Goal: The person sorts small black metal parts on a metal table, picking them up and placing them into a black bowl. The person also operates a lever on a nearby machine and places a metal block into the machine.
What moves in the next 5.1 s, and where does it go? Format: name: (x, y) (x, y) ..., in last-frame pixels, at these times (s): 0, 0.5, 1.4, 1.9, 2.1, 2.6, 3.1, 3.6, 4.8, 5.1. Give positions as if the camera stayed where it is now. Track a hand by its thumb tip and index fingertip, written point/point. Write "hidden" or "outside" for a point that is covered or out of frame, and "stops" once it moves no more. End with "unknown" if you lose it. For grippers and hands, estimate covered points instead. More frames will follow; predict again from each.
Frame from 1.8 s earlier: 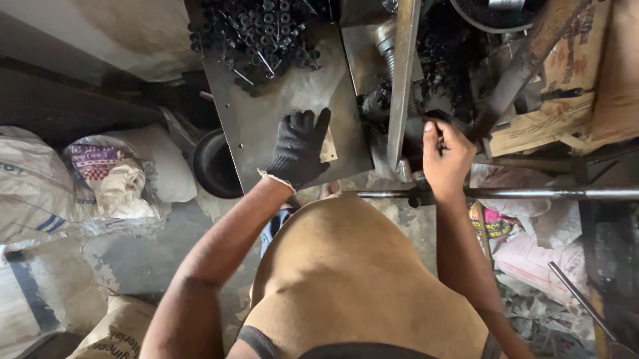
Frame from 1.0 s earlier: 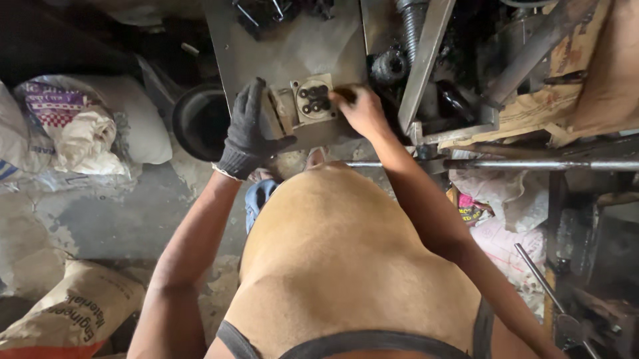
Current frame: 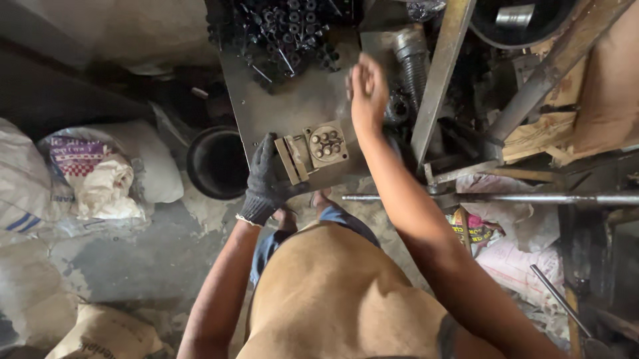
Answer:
metal mold block: (313, 150) (310, 154) (311, 159) (359, 55) (368, 38) hidden hidden hidden hidden hidden
long steel lever bar: (494, 198) (494, 198) (494, 198) (494, 198) (494, 198) (494, 198) (477, 184) (405, 196) (499, 200) (499, 200)
left hand: (308, 188)/(270, 136) (305, 184)/(269, 141) (322, 170)/(303, 149) (359, 73)/(336, 59) (354, 60)/(338, 45) (368, 26)/(358, 25) (358, 52)/(358, 38) (284, 168)/(278, 154) (257, 141)/(234, 128) (257, 39)/(213, 7)
right hand: (353, 70)/(357, 58) (342, 166)/(324, 128) (391, 184)/(397, 162) (430, 133)/(437, 120) (433, 130)/(438, 120) (428, 128)/(430, 120) (476, 170)/(486, 159) (453, 189)/(466, 169) (348, 142)/(346, 133) (292, 63)/(316, 8)

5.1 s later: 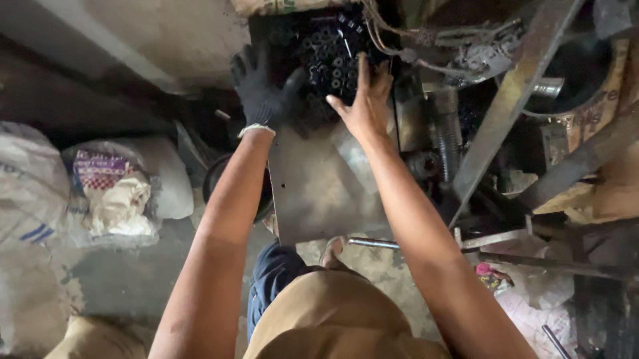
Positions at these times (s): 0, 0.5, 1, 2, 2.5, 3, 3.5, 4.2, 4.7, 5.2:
bunch of small black parts: hidden hidden (387, 157) (385, 193) (386, 191) (382, 197) (348, 210) (292, 219) (257, 220) hidden
bunch of small black parts: hidden hidden hidden hidden (317, 117) (324, 221) (314, 229) (268, 237) (224, 215) hidden
left hand: (302, 76)/(265, 41) (328, 107)/(302, 76) (333, 156)/(321, 138) (351, 89)/(332, 89) (320, 112)/(318, 108) (328, 223)/(326, 208) (320, 235)/(308, 216) (274, 241)/(270, 229) (228, 222)/(225, 218) (305, 199)/(292, 180)
right hand: (330, 100)/(364, 55) (352, 141)/(363, 104) (387, 167)/(393, 159) (384, 194)/(386, 182) (388, 188)/(387, 177) (380, 198)/(380, 182) (343, 222)/(337, 206) (289, 228)/(288, 222) (268, 220)/(261, 203) (378, 200)/(385, 175)

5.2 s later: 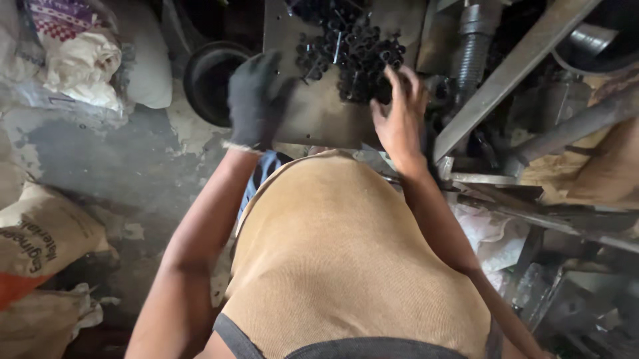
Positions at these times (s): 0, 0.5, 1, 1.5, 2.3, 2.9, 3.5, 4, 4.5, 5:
bunch of small black parts: hidden (394, 91) (419, 80) (388, 101) (390, 120) (381, 120) (268, 98) hidden hidden hidden
bunch of small black parts: (312, 58) (328, 53) (325, 56) (319, 72) (306, 81) (313, 86) (233, 102) hidden hidden hidden
bunch of small black parts: hidden hidden hidden hidden hidden hidden hidden outside (307, 25) (304, 50)
left hand: (291, 83)/(279, 54) (327, 85)/(333, 56) (327, 68)/(329, 35) (316, 89)/(323, 63) (287, 73)/(281, 34) (310, 76)/(319, 56) (224, 92)/(217, 87) (239, 57)/(236, 39) (320, 36)/(332, 7) (312, 56)/(312, 37)
right hand: (369, 105)/(384, 72) (382, 105)/(389, 82) (404, 83)/(424, 58) (374, 107)/(400, 87) (395, 121)/(380, 113) (380, 113)/(371, 106) (272, 99)/(263, 98) (348, 74)/(353, 63) (355, 62)/(381, 29) (356, 66)/(376, 28)

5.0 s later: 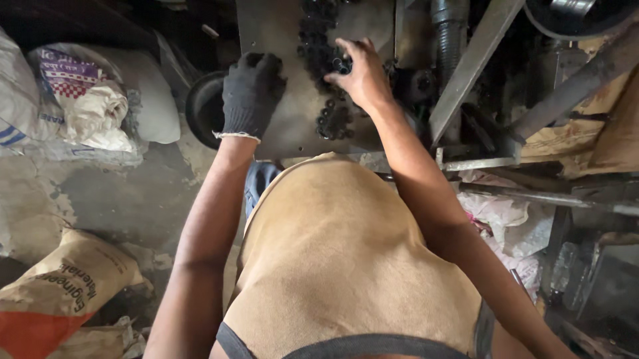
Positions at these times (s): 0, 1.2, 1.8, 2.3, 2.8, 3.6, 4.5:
bunch of small black parts: (337, 66) (368, 129) (353, 121) (339, 102) (369, 131) (347, 121) hidden
bunch of small black parts: (272, 75) (318, 56) (304, 87) (277, 95) (316, 130) (275, 113) hidden
left hand: (280, 80)/(276, 63) (308, 72)/(311, 55) (301, 93)/(304, 86) (275, 104)/(280, 96) (320, 153)/(322, 126) (268, 134)/(267, 113) (221, 117)/(210, 105)
right hand: (328, 79)/(340, 40) (369, 132)/(372, 116) (349, 138)/(356, 121) (334, 108)/(347, 88) (362, 132)/(370, 126) (353, 108)/(349, 100) (336, 115)/(335, 100)

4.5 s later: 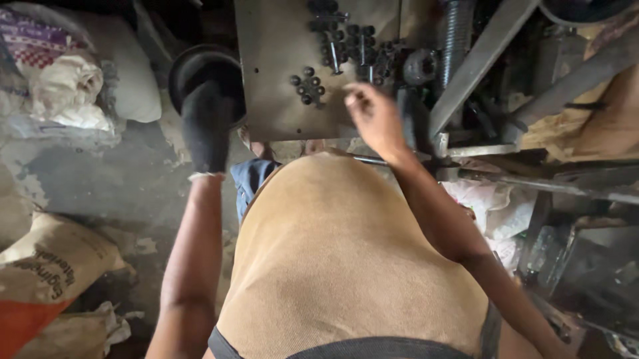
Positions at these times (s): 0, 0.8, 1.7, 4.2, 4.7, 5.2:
bunch of small black parts: (357, 52) (343, 82) (252, 101) hidden hidden hidden
bunch of small black parts: hidden hidden hidden (339, 9) (372, 53) (381, 69)
left hand: (225, 102)/(213, 88) (312, 102)/(311, 74) (218, 82)/(215, 70) outside unknown
right hand: (347, 102)/(346, 86) (344, 104)/(352, 79) (267, 117)/(256, 92) (341, 30)/(325, 9) (356, 65)/(368, 35) (365, 66)/(367, 60)

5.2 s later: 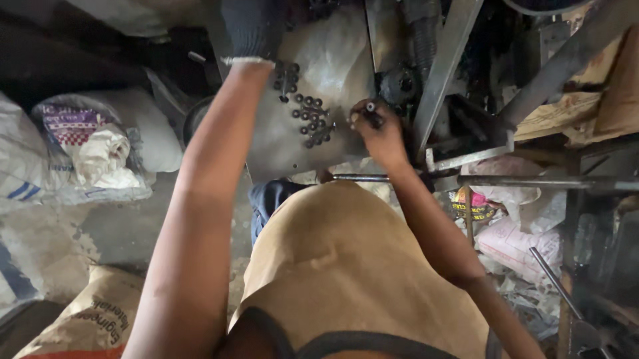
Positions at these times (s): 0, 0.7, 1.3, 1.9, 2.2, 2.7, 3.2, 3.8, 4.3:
bunch of small black parts: (369, 116) (311, 129) (327, 120) (331, 143) (272, 167) hidden hidden hidden hidden
bunch of small black parts: hidden hidden (222, 84) (213, 151) (191, 188) hidden hidden hidden hidden
bunch of small black parts: hidden hidden hidden hidden hidden (304, 25) (305, 4) (322, 58) (312, 76)
right hand: (353, 116)/(354, 110) (312, 153)/(312, 124) (325, 138)/(329, 104) (327, 139)/(321, 128) (270, 162)/(257, 152) (230, 152)/(225, 125) (302, 20)/outside (314, 81)/(321, 43) (325, 107)/(322, 90)

